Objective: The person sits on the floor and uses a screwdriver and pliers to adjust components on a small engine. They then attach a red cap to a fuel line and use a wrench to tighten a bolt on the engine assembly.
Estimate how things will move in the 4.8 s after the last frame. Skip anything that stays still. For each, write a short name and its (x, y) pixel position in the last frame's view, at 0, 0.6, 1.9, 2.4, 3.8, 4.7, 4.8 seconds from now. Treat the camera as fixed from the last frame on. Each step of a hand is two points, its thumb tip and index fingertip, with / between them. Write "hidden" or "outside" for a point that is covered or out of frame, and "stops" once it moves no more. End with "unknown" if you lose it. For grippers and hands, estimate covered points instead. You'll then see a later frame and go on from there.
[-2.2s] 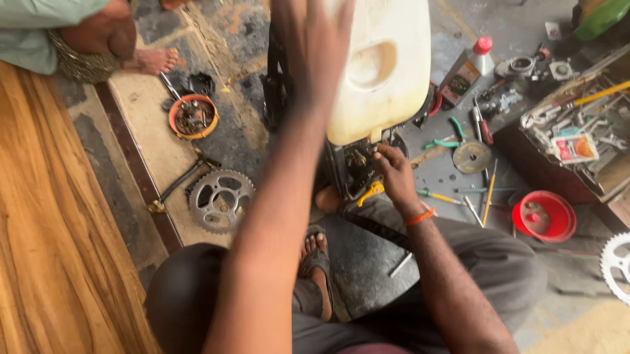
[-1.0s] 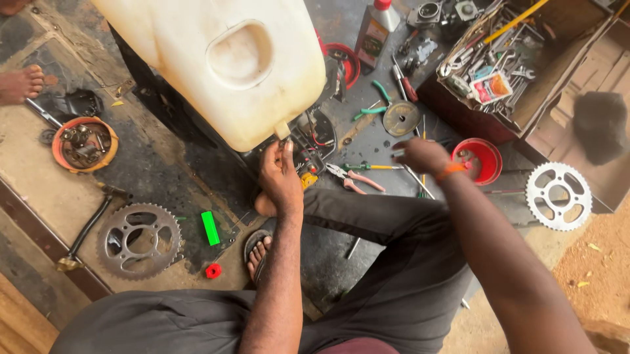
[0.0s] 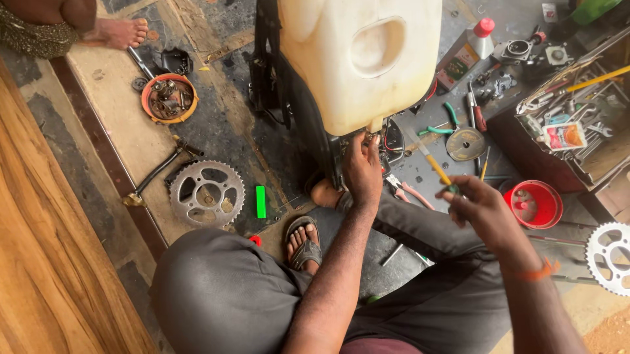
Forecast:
yellow screwdriver with green handle: (441, 175) (409, 182) (408, 178) (412, 187) (421, 175) (413, 179) (413, 181)
right hand: (448, 198)/(446, 184) (417, 204)/(421, 187) (413, 200)/(421, 187) (417, 193)/(418, 195) (433, 189)/(435, 187) (424, 186)/(421, 192) (421, 182)/(416, 193)

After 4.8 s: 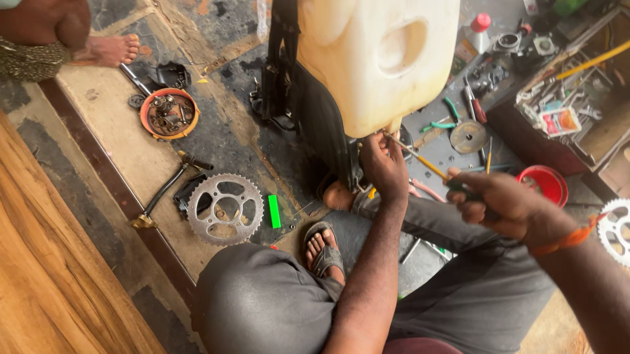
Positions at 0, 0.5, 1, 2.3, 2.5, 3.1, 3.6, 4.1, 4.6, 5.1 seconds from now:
pliers with pink handles: (419, 187) (419, 187) (419, 187) (419, 187) (419, 187) (419, 187) (410, 183) (447, 165) (424, 176) (408, 173)
right hand: (446, 172)/(440, 183) (444, 178)/(443, 184) (445, 179)/(438, 178) (437, 188)/(434, 185) (446, 174)/(431, 185) (440, 189)/(442, 184) (405, 193)/(410, 180) (445, 170)/(438, 171) (445, 193)/(445, 195) (439, 188)/(452, 191)

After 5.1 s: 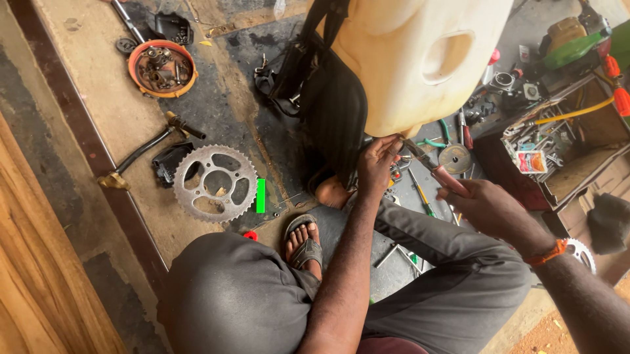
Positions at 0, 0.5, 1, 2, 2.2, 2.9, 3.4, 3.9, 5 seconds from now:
right hand: (442, 196)/(450, 201) (450, 194)/(436, 190) (442, 196)/(440, 177) (441, 196)/(436, 171) (442, 195)/(437, 172) (444, 200)/(440, 177) (442, 196)/(436, 173) (449, 195)/(441, 212) (437, 195)/(432, 173)

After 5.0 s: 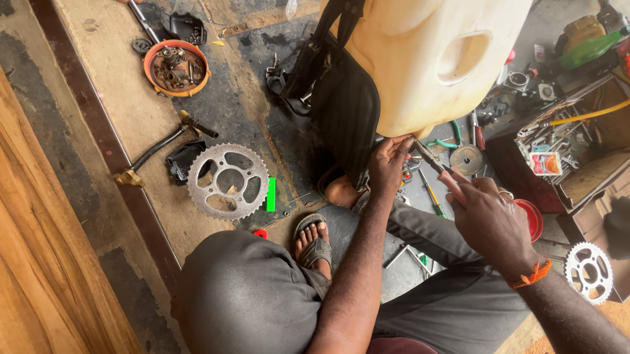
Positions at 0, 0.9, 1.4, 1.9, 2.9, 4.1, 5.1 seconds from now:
right hand: (447, 195)/(442, 173) (457, 196)/(447, 207) (451, 195)/(446, 171) (452, 195)/(445, 173) (445, 203)/(441, 197) (457, 192)/(448, 200) (442, 196)/(445, 188)

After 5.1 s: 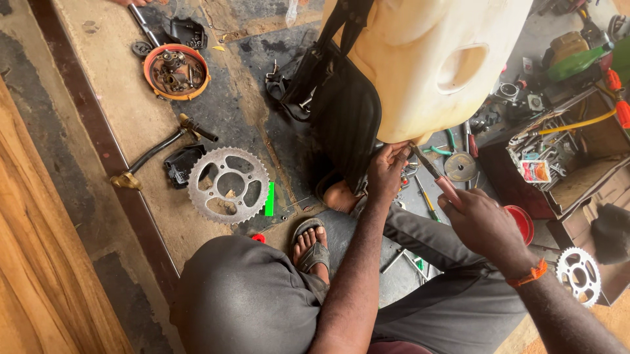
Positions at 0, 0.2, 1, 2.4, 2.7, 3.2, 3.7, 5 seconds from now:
pliers with pink handles: (440, 180) (437, 180) (438, 180) (437, 179) (438, 180) (432, 185) (443, 206) (427, 201)
left hand: (407, 150)/(408, 144) (406, 150)/(408, 144) (407, 150)/(408, 144) (409, 153)/(408, 145) (408, 152)/(407, 146) (403, 154)/(402, 147) (405, 149)/(398, 140) (246, 240)/(220, 239)
right hand: (441, 201)/(445, 194) (439, 199)/(449, 207) (441, 200)/(444, 218) (438, 203)/(437, 187) (439, 202)/(445, 211) (445, 198)/(437, 185) (448, 213)/(430, 213) (404, 228)/(400, 220)

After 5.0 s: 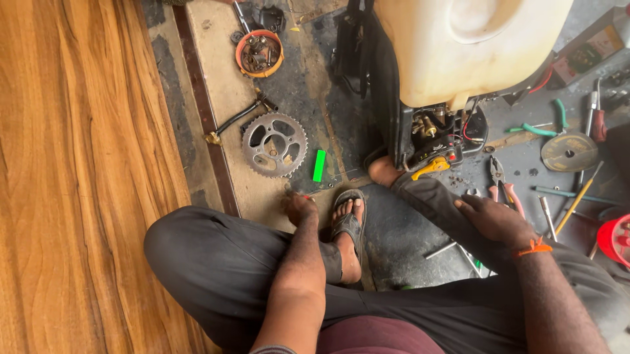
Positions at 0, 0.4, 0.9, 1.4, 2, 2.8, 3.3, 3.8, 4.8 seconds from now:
engine sprayer with cream plastic tank: (457, 47) (457, 47) (457, 47) (457, 47) (457, 47) (457, 47) (457, 47) (445, 39) (456, 9)
small red cap: (309, 200) (381, 196) (438, 139) (430, 125) (433, 120) (429, 120) (424, 124) (426, 125) (428, 91)
left hand: (308, 198)/(288, 193) (383, 187)/(378, 197) (426, 148)/(425, 143) (419, 133)/(416, 126) (426, 130)/(418, 118) (421, 133)/(379, 106) (418, 134)/(380, 110) (419, 132)/(378, 111) (420, 99)/(376, 69)
right hand: (461, 207)/(463, 200) (413, 203)/(419, 181) (436, 150)/(439, 140) (432, 135)/(434, 127) (431, 132)/(437, 127) (429, 135)/(461, 105) (424, 137)/(453, 111) (428, 135)/(451, 113) (431, 102)/(450, 81)

